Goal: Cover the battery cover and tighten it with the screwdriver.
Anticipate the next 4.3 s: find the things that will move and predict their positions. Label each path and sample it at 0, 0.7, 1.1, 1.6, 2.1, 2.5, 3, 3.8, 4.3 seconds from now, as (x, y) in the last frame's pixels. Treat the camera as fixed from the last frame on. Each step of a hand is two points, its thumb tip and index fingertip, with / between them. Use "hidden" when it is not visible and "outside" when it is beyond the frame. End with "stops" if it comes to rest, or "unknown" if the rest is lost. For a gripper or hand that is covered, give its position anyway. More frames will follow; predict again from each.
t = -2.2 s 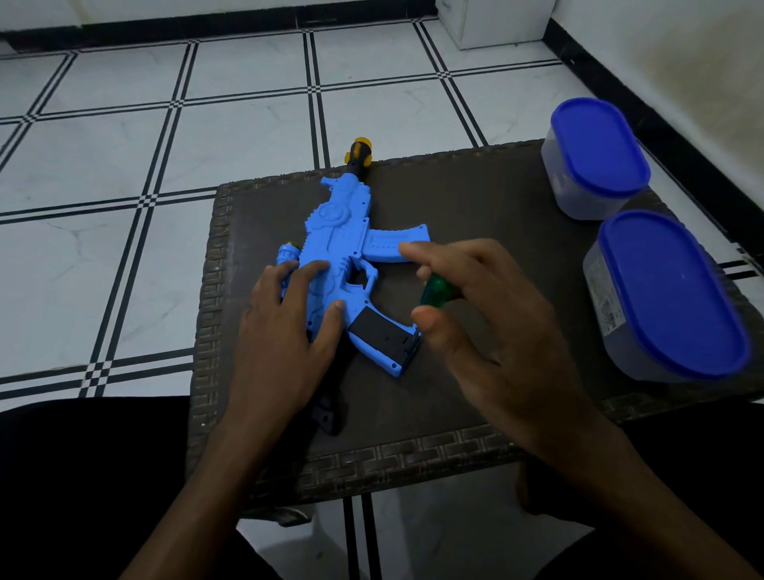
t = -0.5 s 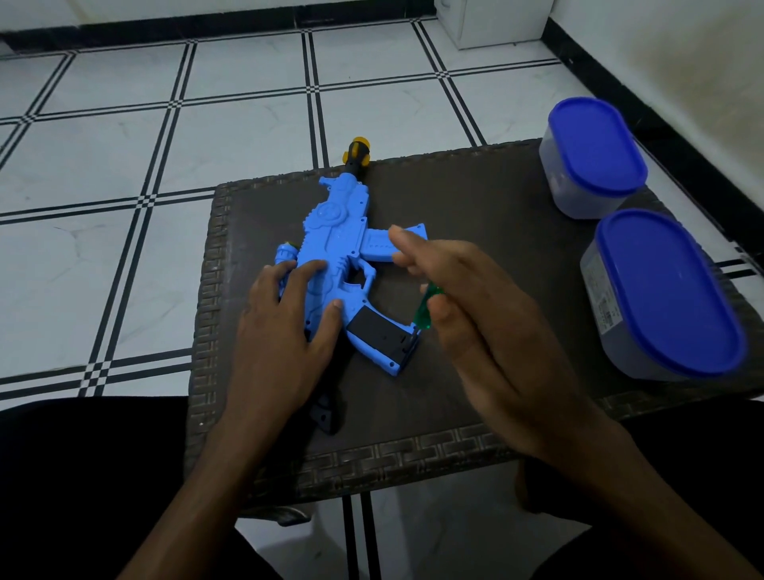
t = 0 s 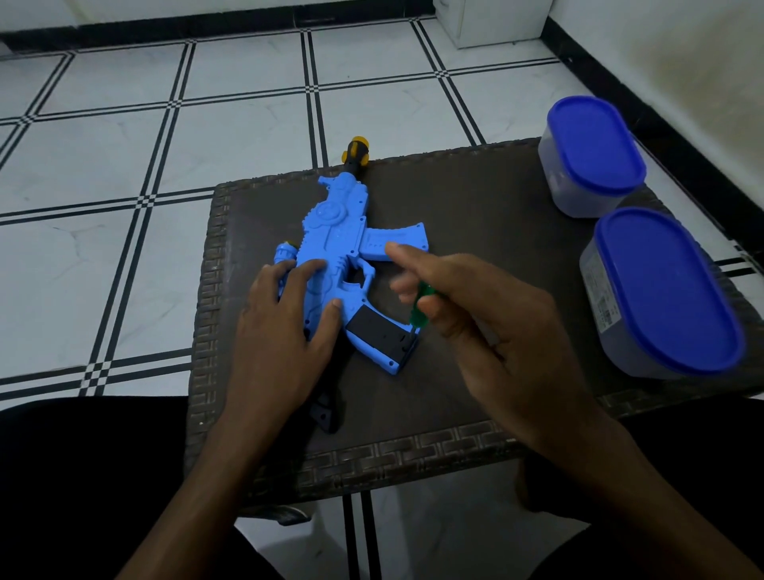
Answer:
blue toy gun: (337, 256) (337, 256) (337, 256) (337, 256) (337, 256) (337, 256) (343, 262) (401, 271) (400, 271)
green-handled screwdriver: (420, 309) (425, 305) (421, 306) (421, 306) (429, 302) (431, 306) (529, 244) (573, 265) (544, 287)
left hand: (335, 302)/(321, 264) (335, 301)/(320, 264) (335, 301)/(320, 264) (333, 301)/(320, 263) (334, 301)/(321, 263) (334, 302)/(321, 263) (356, 323)/(329, 268) (385, 330)/(387, 263) (373, 290)/(379, 271)
right hand: (424, 290)/(401, 242) (424, 290)/(403, 235) (426, 291)/(401, 243) (430, 290)/(401, 258) (413, 302)/(406, 287) (402, 313)/(412, 294) (516, 244)/(543, 225) (566, 258)/(589, 226) (534, 297)/(546, 284)

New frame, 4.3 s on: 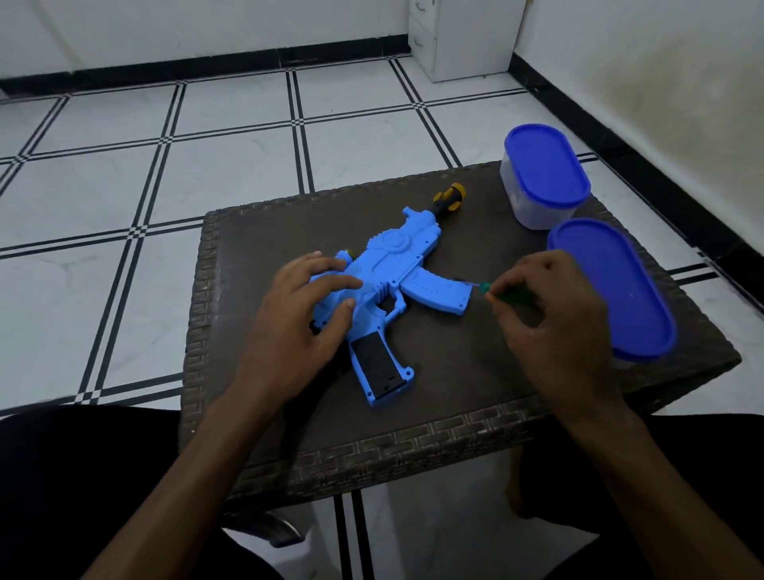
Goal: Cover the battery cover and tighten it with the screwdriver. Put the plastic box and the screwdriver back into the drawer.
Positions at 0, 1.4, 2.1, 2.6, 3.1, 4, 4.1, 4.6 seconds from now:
green-handled screwdriver: (499, 289) (334, 303) (377, 275) (375, 293) (319, 180) outside outside hidden
plastic box with blue lid: (615, 289) (583, 285) (537, 310) (511, 284) (380, 150) outside hidden hidden
plastic box with blue lid: (544, 175) (544, 175) (544, 175) (544, 175) (539, 174) outside outside outside
left hand: (348, 299)/(354, 283) (340, 270)/(366, 281) (394, 273)/(414, 301) (486, 242)/(432, 295) (396, 140)/(362, 192) outside unknown
right hand: (492, 299)/(500, 286) (545, 282)/(579, 248) (541, 307)/(570, 339) (526, 295)/(547, 309) (539, 123)/(570, 128) outside outside unknown

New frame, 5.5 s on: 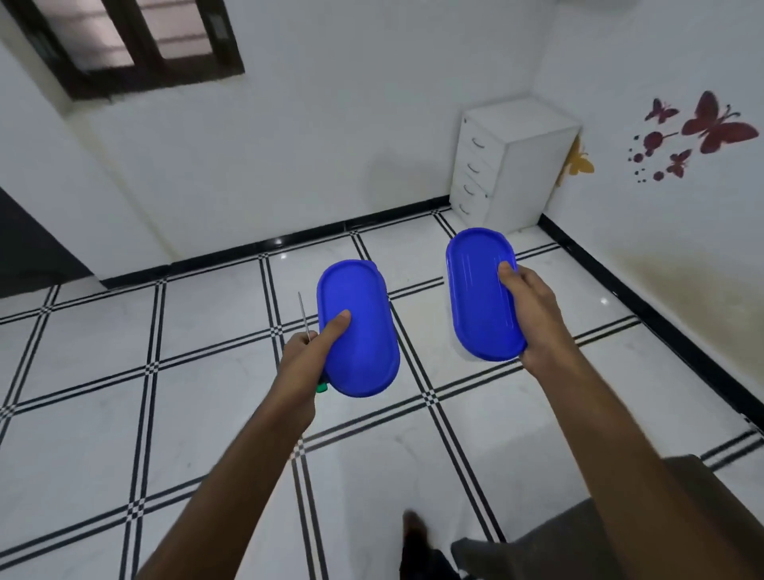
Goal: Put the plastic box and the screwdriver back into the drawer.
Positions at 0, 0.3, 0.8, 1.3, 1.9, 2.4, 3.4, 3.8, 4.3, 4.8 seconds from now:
green-handled screwdriver: (310, 338) (322, 221) (354, 102) (382, 61) (414, 61) (429, 70) (439, 81) (431, 77) (433, 89) (449, 99)
plastic box with blue lid: (357, 328) (374, 149) (385, 36) (403, 1) outside outside (465, 1) outside (451, 8) (478, 23)
plastic box with blue lid: (485, 294) (454, 192) (437, 99) (444, 75) (452, 92) (457, 114) (448, 122) (435, 108) (458, 102) (475, 112)
white cabinet drawer: (480, 143) (480, 143) (480, 143) (480, 143) (480, 143) (480, 143) (472, 150) (462, 141) stops
left hand: (354, 317)/(343, 341) (354, 197)/(343, 237) (374, 87)/(366, 116) (399, 51)/(393, 73) (427, 57)/(418, 72) (439, 73)/(430, 80) (449, 83)/(441, 91) (442, 77)/(433, 86) (444, 89)/(435, 100) (457, 102)/(450, 108)
right hand: (505, 270)/(495, 276) (469, 169)/(464, 177) (447, 83)/(446, 93) (452, 66)/(452, 74) (459, 93)/(468, 100) (458, 126)/(476, 133) (447, 147)/(460, 155) (436, 136)/(443, 146) (463, 129)/(471, 137) (475, 149)/(483, 153)

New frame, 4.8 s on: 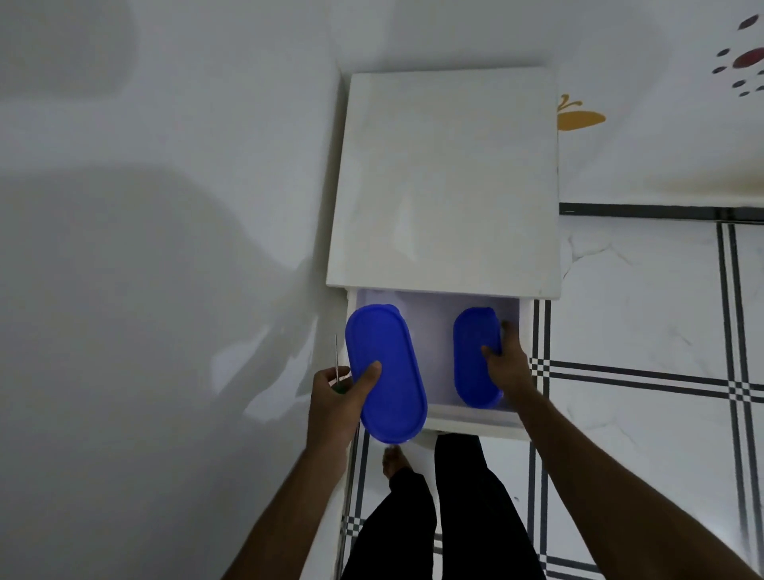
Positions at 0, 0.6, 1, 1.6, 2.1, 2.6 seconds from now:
green-handled screwdriver: (338, 379) (382, 347) (387, 333) (392, 314) (393, 341) (393, 341)
plastic box with blue lid: (386, 373) (408, 300) (403, 305) stops
plastic box with blue lid: (477, 356) (472, 334) (450, 310) stops
white cabinet drawer: (437, 365) (437, 365) (437, 365) (437, 365) (432, 362) (433, 334)
left hand: (374, 364)/(350, 368) (406, 339)/(389, 339) (408, 334)/(397, 333) (389, 339)/(387, 310) (387, 357)/(390, 353) (398, 373)/(406, 377)
right hand: (485, 351)/(495, 330) (492, 349)/(512, 314) (458, 387)/(459, 362) (453, 438)/(443, 439) (470, 416)/(464, 415) (473, 356)/(466, 358)

